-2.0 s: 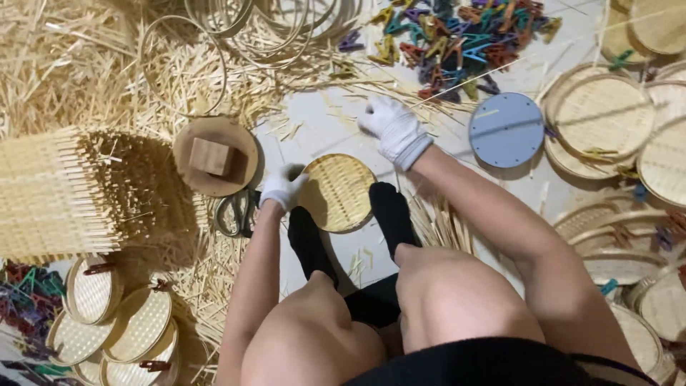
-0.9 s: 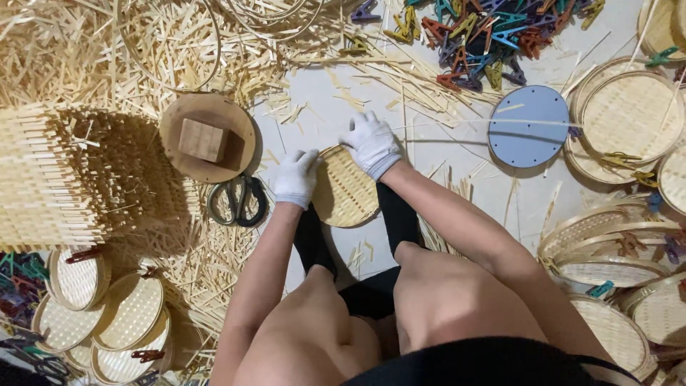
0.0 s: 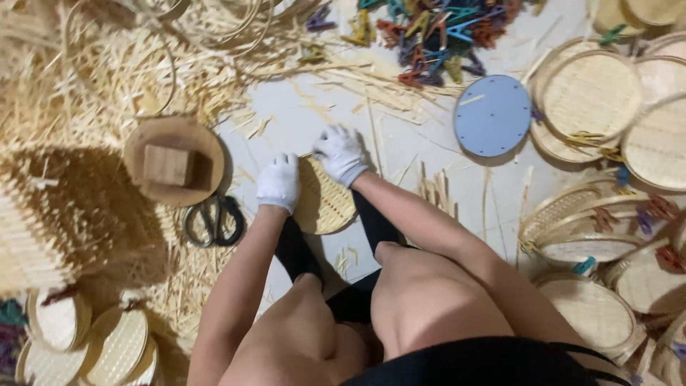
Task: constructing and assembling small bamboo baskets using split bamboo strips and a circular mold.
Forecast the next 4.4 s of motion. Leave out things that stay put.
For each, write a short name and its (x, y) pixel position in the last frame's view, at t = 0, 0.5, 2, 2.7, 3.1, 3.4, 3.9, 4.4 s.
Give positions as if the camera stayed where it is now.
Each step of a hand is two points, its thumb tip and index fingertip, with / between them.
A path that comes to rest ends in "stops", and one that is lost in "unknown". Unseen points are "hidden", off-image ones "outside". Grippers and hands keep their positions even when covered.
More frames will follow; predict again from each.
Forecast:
small round woven bamboo basket: (320, 194) (324, 195) (322, 195) (325, 177) (327, 172) (322, 183) (320, 179) (318, 180)
long thin bamboo rim strip: (332, 158) (342, 160) (325, 153) (305, 145) (324, 137) (319, 145) (314, 141) (314, 141)
dark purple plastic clip: hidden (418, 45) (249, 223) stops
left hand: (292, 171)/(292, 162) (294, 172)/(295, 164) (289, 173)/(289, 164) (294, 175)/(289, 177) (292, 180)/(286, 184) (294, 196)/(283, 193) (282, 175)/(277, 177) (286, 163)/(286, 154)
right hand: (315, 156)/(317, 153) (404, 61)/(412, 48) (334, 169)/(343, 155) (298, 146)/(298, 139) (337, 138)/(336, 127) (326, 148)/(318, 142) (321, 145)/(315, 142) (309, 142)/(316, 136)

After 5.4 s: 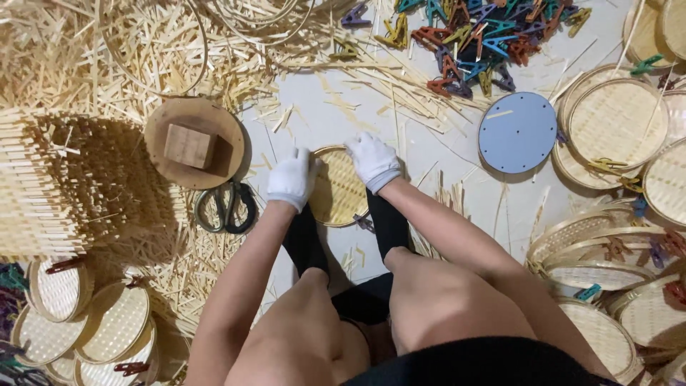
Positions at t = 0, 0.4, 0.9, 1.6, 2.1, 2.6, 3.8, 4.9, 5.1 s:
small round woven bamboo basket: (338, 186) (337, 183) (330, 169) (337, 192) (336, 193) (336, 192) (338, 188) (338, 189) (333, 163)
dark purple plastic clip: (363, 222) (363, 222) (363, 222) hidden hidden hidden (362, 163) (331, 158) (362, 133)
left hand: (306, 165)/(305, 154) (317, 152)/(329, 138) (293, 169)/(287, 139) (298, 194)/(305, 161) (329, 152)/(334, 145) (302, 176)/(299, 171) (315, 166)/(306, 171) (323, 156)/(326, 154) (307, 154)/(303, 134)
right hand: (348, 152)/(348, 147) (350, 152)/(347, 144) (333, 127)/(342, 122) (347, 154)/(345, 149) (344, 153)/(349, 144) (332, 152)/(335, 145) (349, 175)/(358, 151) (341, 151)/(337, 149) (359, 135)/(353, 129)

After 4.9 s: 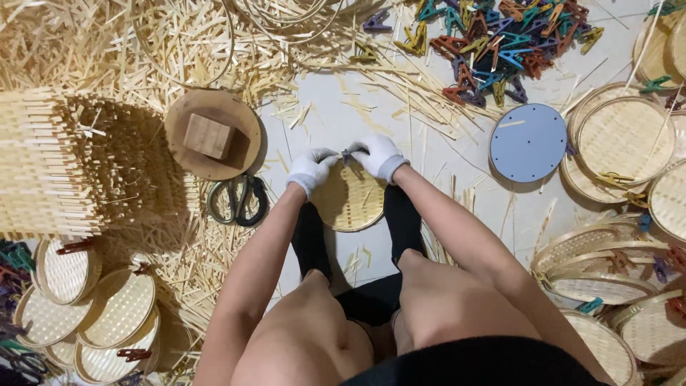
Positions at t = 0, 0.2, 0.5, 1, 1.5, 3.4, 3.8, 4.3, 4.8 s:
small round woven bamboo basket: (348, 192) (345, 166) (345, 146) (341, 148) (328, 130) hidden hidden hidden hidden
dark purple plastic clip: (348, 155) (378, 133) (397, 134) (392, 136) (392, 136) hidden hidden hidden hidden
square woven bamboo mat: (35, 164) (35, 164) (35, 164) (35, 164) (35, 164) outside (237, 145) (329, 179) (333, 179)
round wooden mold with block handle: (213, 133) (213, 133) (213, 133) (213, 133) (213, 133) (213, 133) (215, 136) (217, 140) (333, 180)
left hand: (335, 159)/(337, 157) (320, 156)/(317, 137) (305, 164)/(305, 154) (316, 177)/(312, 162) (322, 179)/(320, 163) (35, 162)/(33, 160) (282, 226)/(288, 207) (241, 148)/(193, 110) (346, 196)/(332, 155)
right hand: (353, 155)/(349, 153) (371, 140)/(365, 134) (387, 139)/(391, 127) (384, 147)/(379, 142) (369, 147)/(361, 138) unknown

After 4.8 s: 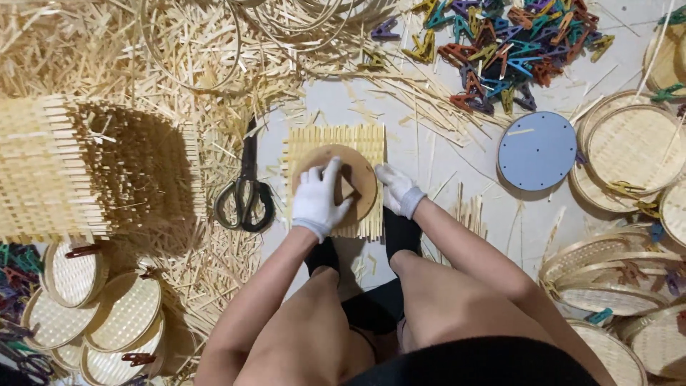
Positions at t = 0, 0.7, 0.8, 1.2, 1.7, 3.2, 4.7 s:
square woven bamboo mat: (334, 182) (333, 180) (334, 180) (339, 177) (335, 182) (313, 192) (320, 160)
round wooden mold with block handle: (334, 184) (337, 180) (339, 180) (340, 177) (335, 184) (320, 207) hidden
left hand: (347, 200)/(334, 158) (350, 196)/(339, 151) (350, 196)/(340, 151) (353, 195)/(338, 149) (278, 226)/(273, 221) outside (305, 205)/(321, 165)
right hand: (377, 165)/(367, 163) (377, 166)/(367, 164) (377, 166)/(368, 163) (368, 169)/(357, 164) (363, 185)/(355, 174) (361, 194)/(345, 181) (356, 208)/(340, 161)

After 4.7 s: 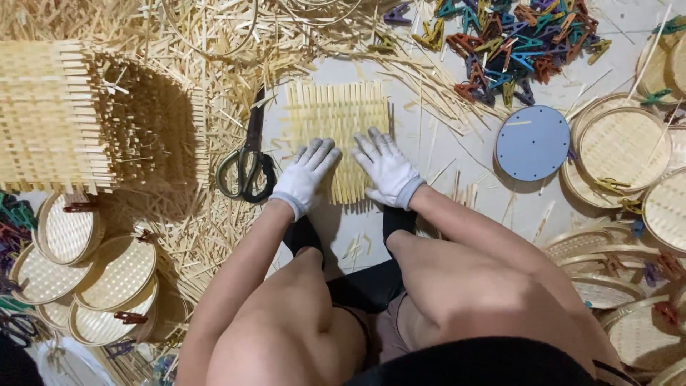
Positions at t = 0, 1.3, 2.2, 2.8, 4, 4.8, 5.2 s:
thin bamboo hoop: (209, 11) (209, 11) (209, 11) (209, 11) (209, 11) (209, 11) outside
left hand: (317, 188)/(336, 149) (322, 150)/(312, 111) (350, 194)/(342, 149) (352, 198)/(343, 155) (319, 164)/(298, 154) (309, 145)/(291, 130) (245, 53)/(235, 25)
right hand: (368, 193)/(355, 146) (364, 165)/(357, 104) (357, 179)/(356, 145) (327, 141)/(326, 109) (370, 155)/(387, 143) (341, 170)/(336, 145) (337, 171)/(335, 144)

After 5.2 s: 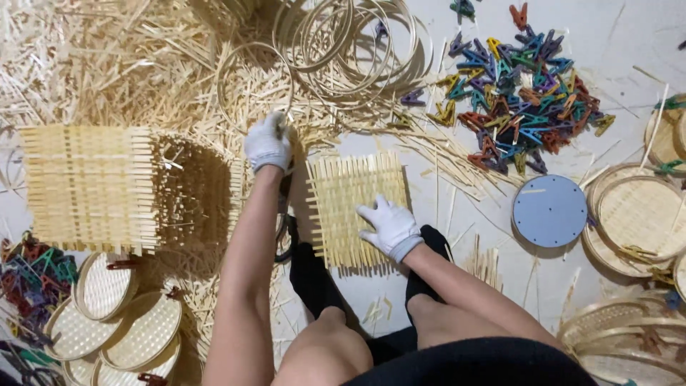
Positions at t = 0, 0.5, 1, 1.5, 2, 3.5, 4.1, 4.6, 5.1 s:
square woven bamboo mat: (359, 211) (361, 211) (361, 211) (361, 211) (361, 211) (361, 211) (361, 211) (361, 211) (366, 235)
thin bamboo hoop: (255, 88) (314, 184) (361, 211) (363, 218) (369, 216) (370, 217) (366, 225) (363, 227) (370, 244)
left hand: (284, 130)/(277, 109) (258, 214)/(275, 225) (302, 222)/(314, 221) (312, 222)/(303, 196) (323, 214)/(316, 204) (328, 206)/(322, 185) (325, 223)/(322, 202) (326, 224)/(323, 204) (344, 205)/(350, 193)
right hand: (360, 234)/(359, 208) (383, 209)/(376, 202) (398, 215)/(388, 195) (407, 211)/(399, 196) (400, 199)/(401, 188) (402, 192)/(401, 180) (400, 205)/(400, 193) (399, 206)/(397, 194) (375, 203)/(373, 194)

